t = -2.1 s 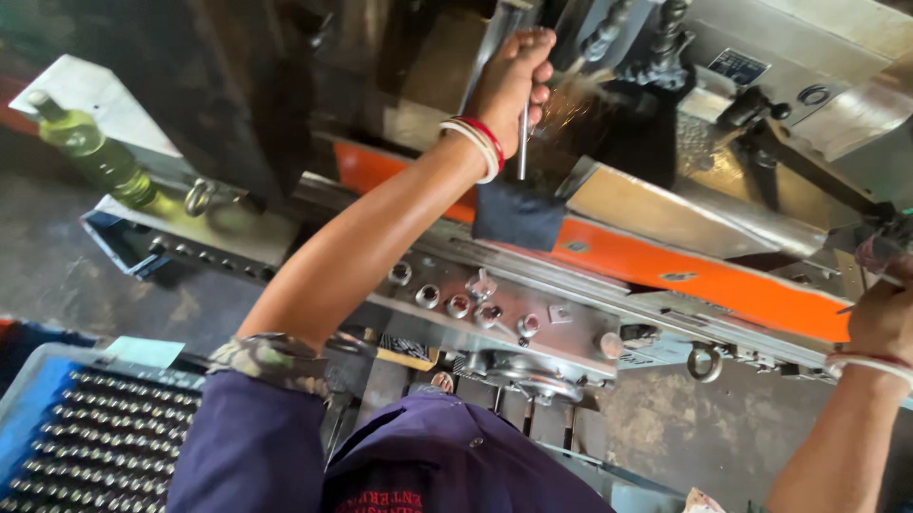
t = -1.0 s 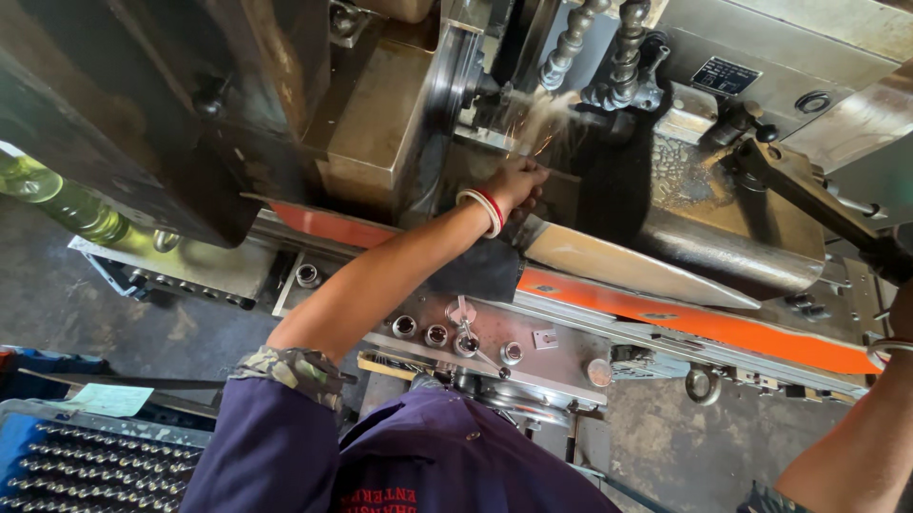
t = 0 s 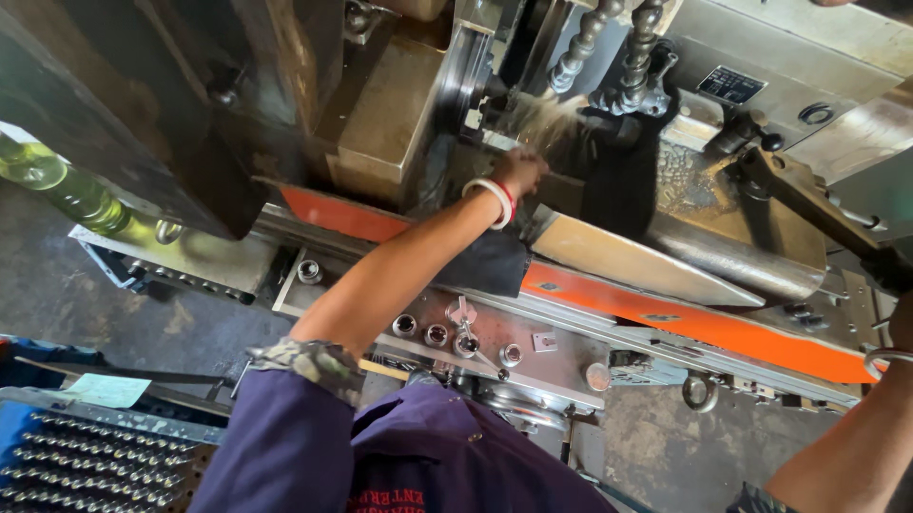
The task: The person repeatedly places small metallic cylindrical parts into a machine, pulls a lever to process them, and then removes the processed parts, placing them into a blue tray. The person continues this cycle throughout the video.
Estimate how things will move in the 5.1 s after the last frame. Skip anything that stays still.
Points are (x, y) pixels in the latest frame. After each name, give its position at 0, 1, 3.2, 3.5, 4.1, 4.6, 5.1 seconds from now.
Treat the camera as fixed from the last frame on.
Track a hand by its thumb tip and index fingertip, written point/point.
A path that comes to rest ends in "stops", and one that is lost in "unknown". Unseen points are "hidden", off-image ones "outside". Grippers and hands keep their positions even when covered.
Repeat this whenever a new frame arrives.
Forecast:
long dark machine lever: (827, 218) (842, 230) hidden (845, 215) hidden hidden hidden
steel rod: hidden (566, 168) (577, 113) (573, 111) hidden hidden hidden
steel rod: hidden (561, 113) (558, 120) (557, 119) (523, 118) (127, 373) (100, 441)
small metal drive clamp: hidden (521, 99) (508, 125) (507, 125) (528, 97) (148, 361) (125, 426)
thin hex key: hidden outside hidden (885, 350) hidden hidden (149, 421)
left hand: (553, 159)/(550, 162) (557, 87)/(559, 95) (535, 94)/(534, 93) (533, 92)/(535, 88) (554, 116)/(554, 102) (137, 336)/(156, 352) (103, 412)/(124, 425)
right hand: (906, 282)/(896, 289) outside unknown

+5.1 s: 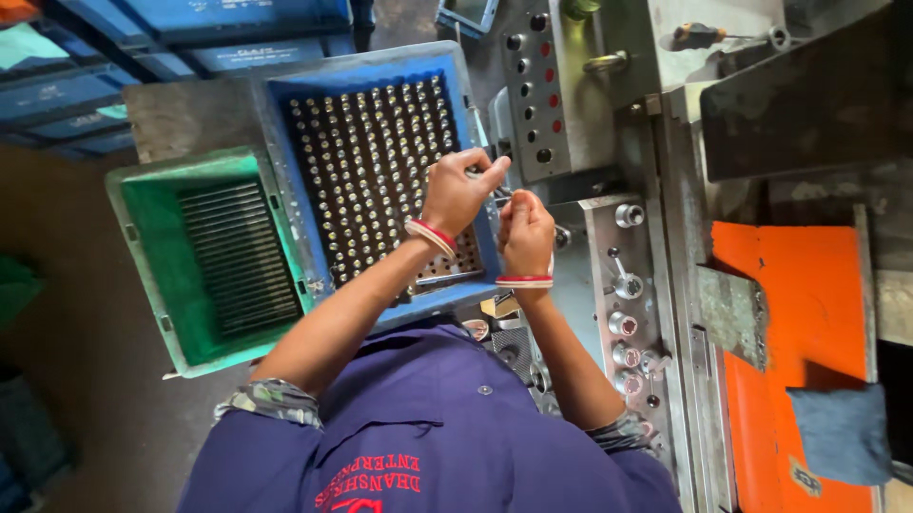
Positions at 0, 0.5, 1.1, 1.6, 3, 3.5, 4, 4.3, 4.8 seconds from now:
steel rod: (474, 171) (457, 201) (440, 231) (425, 246) hidden hidden hidden hidden hidden
steel rod: hidden hidden hidden hidden (474, 246) (445, 239) (442, 252) (453, 256) (377, 235)
small metal drive clamp: (492, 182) (456, 195) (420, 207) (384, 179) (456, 220) (450, 242) (457, 274) (463, 268) (380, 200)
thin hex key: (504, 198) hidden hidden hidden hidden (474, 291) (465, 297) (474, 305) (528, 400)
left hand: (505, 163)/(489, 180) (456, 154)/(457, 182) (405, 158)/(413, 176) (389, 171)/(394, 178) (461, 200)/(480, 210) (475, 238)/(463, 237) (474, 258)/(464, 276) (492, 259)/(477, 278) (392, 179)/(394, 181)
right hand: (521, 195)/(508, 216) (457, 223)/(458, 216) (454, 251)/(459, 245) (420, 228)/(420, 225) (481, 273)/(494, 280) (479, 297)/(480, 301) (472, 310)/(478, 304) (481, 310)/(491, 346) (523, 408)/(520, 426)

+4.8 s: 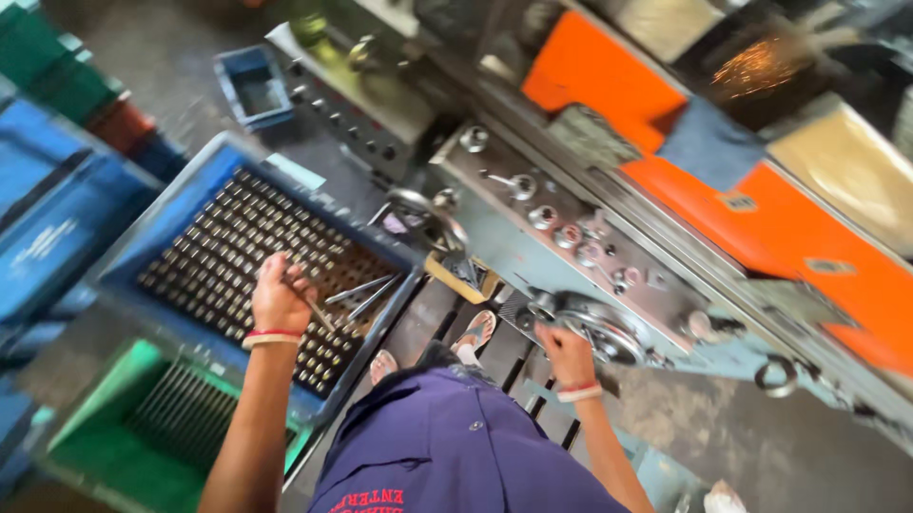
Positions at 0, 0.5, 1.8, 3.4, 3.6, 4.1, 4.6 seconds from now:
steel rod: (310, 302) (544, 105) hidden (733, 131) (762, 112) (751, 111) (748, 117)
small metal drive clamp: (288, 275) (545, 61) hidden hidden hidden hidden hidden
left hand: (282, 251)/(286, 252) (562, 23)/(562, 30) (732, 127)/(731, 126) (788, 48)/(783, 53) (791, 24)/(789, 35) (779, 18)/(775, 37) (780, 29)/(781, 44)
right hand: (538, 330)/(550, 347) (801, 357)/(815, 357) unknown

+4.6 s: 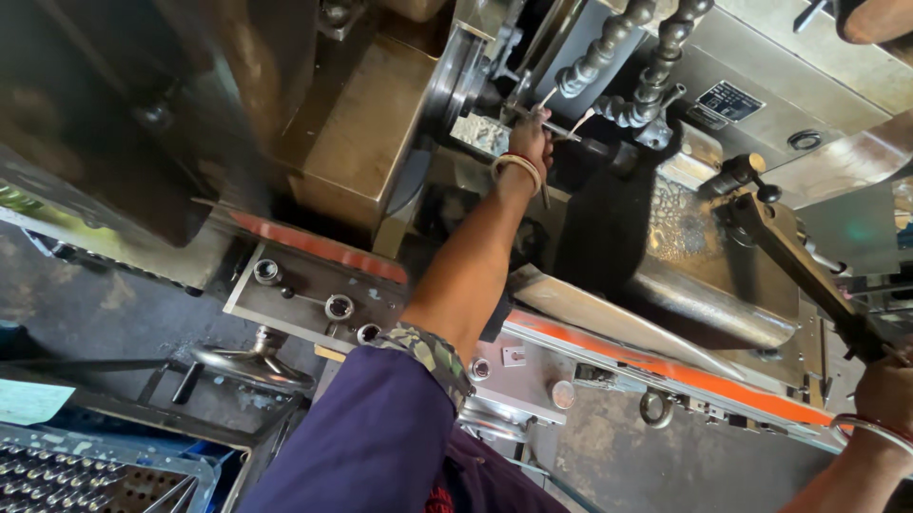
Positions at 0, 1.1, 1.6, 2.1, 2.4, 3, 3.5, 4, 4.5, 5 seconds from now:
long dark machine lever: (810, 278) hidden hidden (768, 268) (768, 268) hidden hidden hidden hidden hidden
steel rod: (553, 130) hidden (543, 137) (535, 152) (533, 145) (58, 370) outside outside (156, 499) (155, 499)
steel rod: (544, 188) hidden (555, 129) (554, 124) hidden hidden hidden hidden hidden hidden
small metal drive clamp: (516, 105) hidden (495, 130) (492, 143) (543, 121) (104, 352) (9, 440) (6, 498) (23, 482) hidden
left hand: (543, 98)/(551, 111) (519, 126)/(532, 132) (520, 102)/(520, 98) (525, 113)/(526, 116) (561, 157)/(570, 135) (82, 332)/(101, 349) outside (2, 480)/(18, 495) (8, 478)/(31, 488) (126, 466)/(134, 464)

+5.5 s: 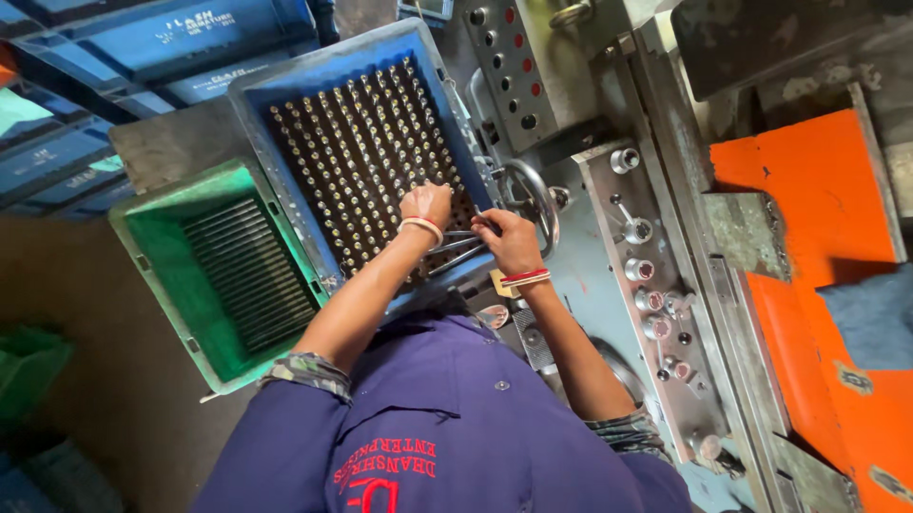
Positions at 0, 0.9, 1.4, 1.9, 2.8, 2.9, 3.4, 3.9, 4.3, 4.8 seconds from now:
steel rod: (464, 234) (444, 208) (434, 192) (436, 198) (400, 236) (409, 237) (443, 245) (423, 249) (421, 246) (429, 230)
small metal drive clamp: hidden (420, 188) (443, 195) (453, 209) (397, 196) (414, 196) (448, 212) (423, 206) (419, 207) (439, 196)
thin hex key: hidden hidden (473, 231) (521, 286) (587, 360) (589, 381) (585, 391) (585, 390) (580, 391) (560, 396)
left hand: (438, 194)/(438, 198) (418, 167)/(428, 174) (465, 182)/(454, 192) (467, 198)/(460, 219) (401, 179)/(405, 181) (413, 182)/(417, 184) (453, 195)/(457, 197) (426, 192)/(430, 192) (423, 193)/(427, 193) (450, 178)/(453, 182)
right hand: (476, 226)/(478, 218) (459, 225)/(474, 231) (475, 240)/(477, 245) (473, 246)/(478, 245) (594, 372)/(579, 400) (591, 390)/(575, 415) (569, 382)/(552, 402) (562, 371)/(548, 395) (551, 372)/(539, 396) (552, 385)/(557, 399)

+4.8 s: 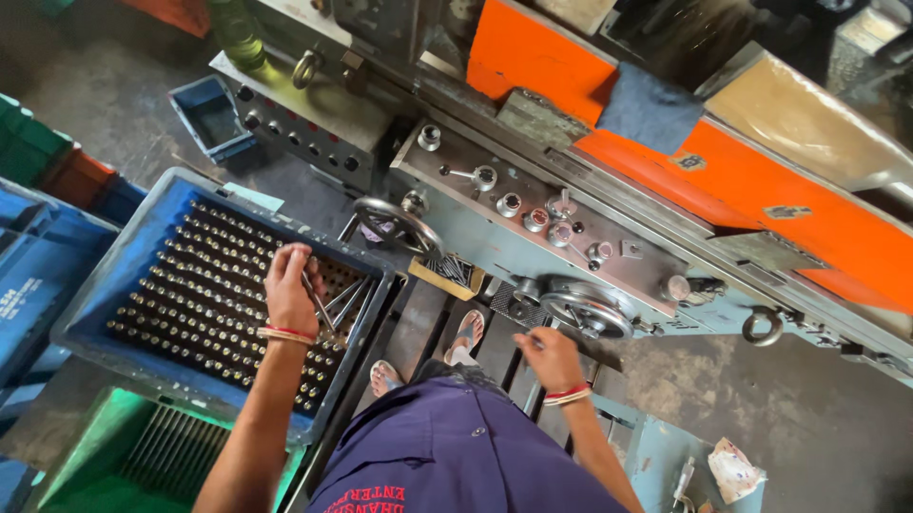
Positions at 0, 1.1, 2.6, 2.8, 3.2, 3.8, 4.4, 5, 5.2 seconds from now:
steel rod: hidden hidden (708, 14) (712, 14) (713, 11) (702, 19) (692, 27) (696, 21) (697, 20)
steel rod: (317, 301) (656, 84) (692, 74) (695, 74) (690, 71) (699, 46) (708, 21) (716, 14) (719, 13)
small metal drive clamp: (302, 269) hidden hidden hidden hidden hidden outside stops
small metal drive clamp: hidden hidden outside outside outside (662, 4) (649, 18) stops
left hand: (299, 250)/(305, 250) outside outside/(713, 1) outside outside (683, 12)/(690, 19) outside stops
right hand: (521, 338)/(535, 345) outside outside outside outside outside unknown

